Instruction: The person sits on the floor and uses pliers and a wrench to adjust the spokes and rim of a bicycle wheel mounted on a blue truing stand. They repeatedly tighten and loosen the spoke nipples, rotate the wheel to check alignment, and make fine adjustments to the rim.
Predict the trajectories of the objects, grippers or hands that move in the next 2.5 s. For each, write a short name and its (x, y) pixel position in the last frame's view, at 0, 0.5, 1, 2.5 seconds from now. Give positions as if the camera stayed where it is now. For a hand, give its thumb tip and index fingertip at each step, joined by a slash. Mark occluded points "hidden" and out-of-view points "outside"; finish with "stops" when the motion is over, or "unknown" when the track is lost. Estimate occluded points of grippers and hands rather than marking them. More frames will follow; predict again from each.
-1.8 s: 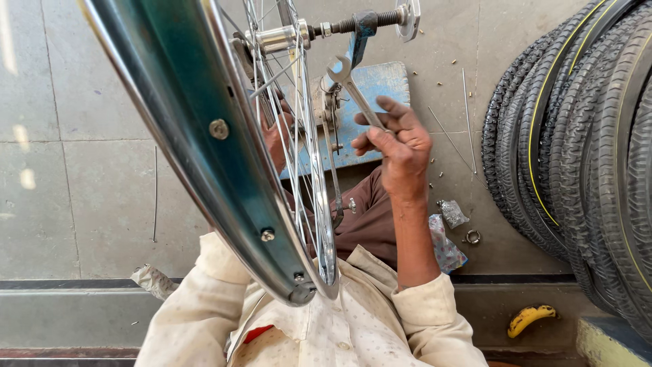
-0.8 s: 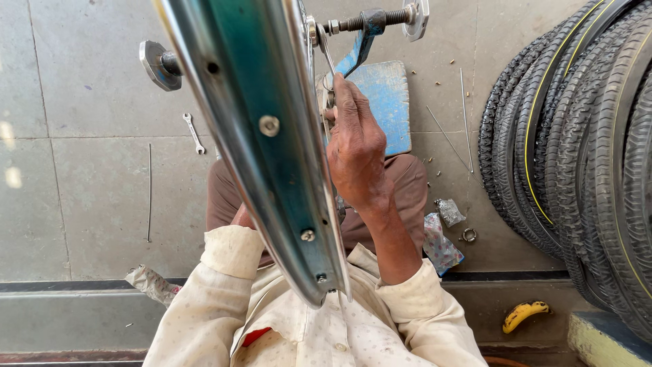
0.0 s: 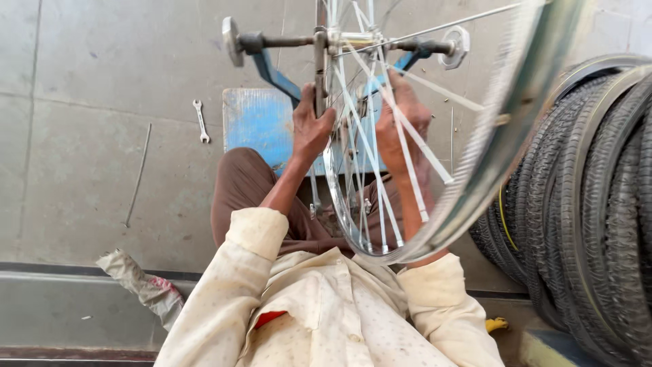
large steel open-ended wrench: (395, 68) (401, 65) (399, 79) (445, 23)
metal pliers: (320, 76) (337, 74) stops
left hand: (329, 111)/(321, 96) (342, 110)/(331, 99) (345, 112)/(335, 96) (343, 108)/(329, 98)
right hand: (384, 90)/(388, 69) (402, 77)/(395, 66) (431, 64)/(428, 58) outside

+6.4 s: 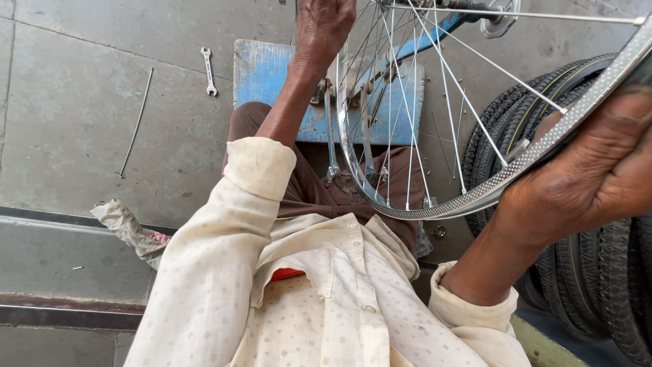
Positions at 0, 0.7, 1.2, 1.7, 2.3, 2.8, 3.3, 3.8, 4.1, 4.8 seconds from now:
large steel open-ended wrench: (520, 149) (519, 147) (518, 154) (513, 155) (497, 165) (436, 231) (408, 243) (403, 255) (433, 231) (422, 219)
metal pliers: hidden hidden hidden hidden hidden hidden (333, 84) (340, 57) (337, 58) (357, 35)
right hand: (628, 105)/(571, 106) (632, 113)/(580, 103) (626, 125)/(569, 133) (629, 124)/(572, 141) (586, 163)/(598, 116) (450, 209)/(446, 197) (409, 225)/(406, 220) (414, 260)/(408, 252) (442, 240)/(436, 229) (427, 226)/(424, 220)

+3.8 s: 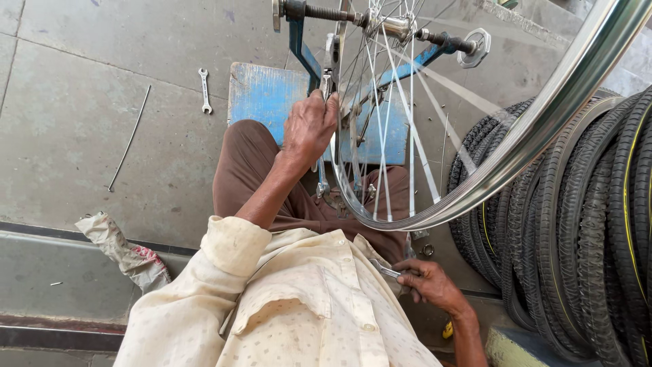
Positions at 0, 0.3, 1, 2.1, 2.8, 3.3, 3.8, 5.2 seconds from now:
large steel open-ended wrench: (390, 272) (419, 248) (407, 236) (425, 95) (427, 57) (426, 46) (431, 48) (439, 32)
metal pliers: (329, 82) (328, 83) (351, 61) hidden hidden (351, 50) (350, 46) (345, 50)
left hand: (334, 98)/(321, 117) (335, 97)/(326, 110) (352, 92)/(337, 101) (308, 93)/(309, 98) (318, 80)/(321, 80) (333, 76)/(330, 74) (347, 77)/(341, 78) (353, 64)/(343, 57)
right hand: (401, 277)/(395, 269) (427, 258)/(422, 247) (413, 243)/(410, 237) (421, 124)/(433, 103) (424, 94)/(433, 73) (444, 63)/(442, 53) (452, 52)/(445, 41) outside/(475, 27)

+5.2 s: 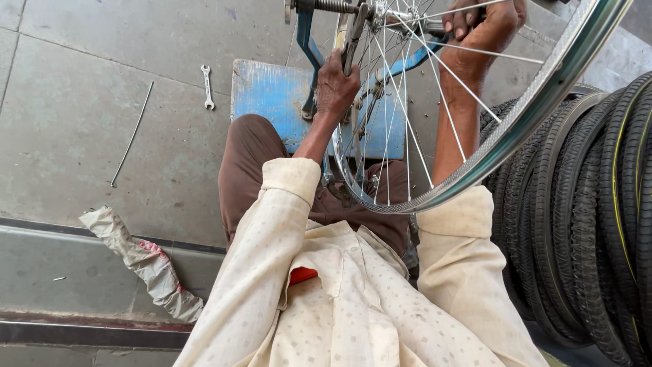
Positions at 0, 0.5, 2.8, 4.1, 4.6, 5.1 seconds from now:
spoked bicycle wheel: (428, 66) (428, 66) (427, 153) hidden (434, 136) (430, 135)
large steel open-ended wrench: (438, 28) (550, 160) hidden hidden hidden hidden
metal pliers: (352, 41) (290, 90) (192, 170) stops
left hand: (353, 60)/(343, 53) (292, 105)/(301, 111) (413, 163)/(434, 140) unknown
right hand: outside/(472, 23) (586, 127)/(571, 85) (412, 227)/(405, 226) (414, 177)/(412, 171) (382, 149)/(377, 135) (388, 152)/(371, 144)

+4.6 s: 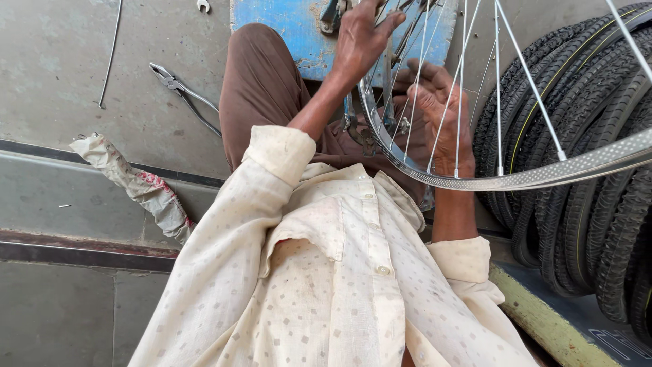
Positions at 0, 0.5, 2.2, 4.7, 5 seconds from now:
spoked bicycle wheel: (489, 66) (492, 70) (356, 90) hidden (474, 101)
left hand: (406, 8)/outside (439, 48)/(419, 22) (344, 31)/(336, 31) unknown
right hand: (418, 81)/(412, 61) (428, 90)/(404, 75) (432, 169)/(432, 162) (403, 96)/(406, 79) (408, 95)/(413, 75)

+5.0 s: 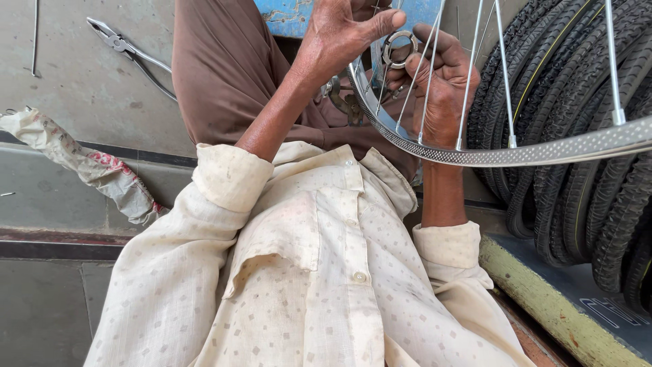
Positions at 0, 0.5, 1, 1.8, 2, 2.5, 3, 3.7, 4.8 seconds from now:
spoked bicycle wheel: (494, 61) (481, 62) (472, 73) stops
ring-shaped spoke key: (400, 49) (385, 75) (381, 90) (382, 87) (394, 73) (381, 92) (380, 90) (373, 85) (369, 79)
left hand: (399, 22)/(386, 5) (395, 33)/(386, 6) (378, 44)/(367, 32) (390, 66)/(387, 47) (391, 50)/(394, 40) (392, 55)/(393, 53) (389, 76)/(391, 46) (392, 66)/(380, 60) (385, 46)/(384, 40)
right hand: (412, 55)/(418, 30) (394, 84)/(400, 60) (393, 91)/(394, 75) (401, 82)/(400, 67) (411, 73)/(407, 59) (385, 80)/(386, 66) (387, 85)/(394, 51) (383, 80)/(386, 59) (374, 85)/(380, 66)

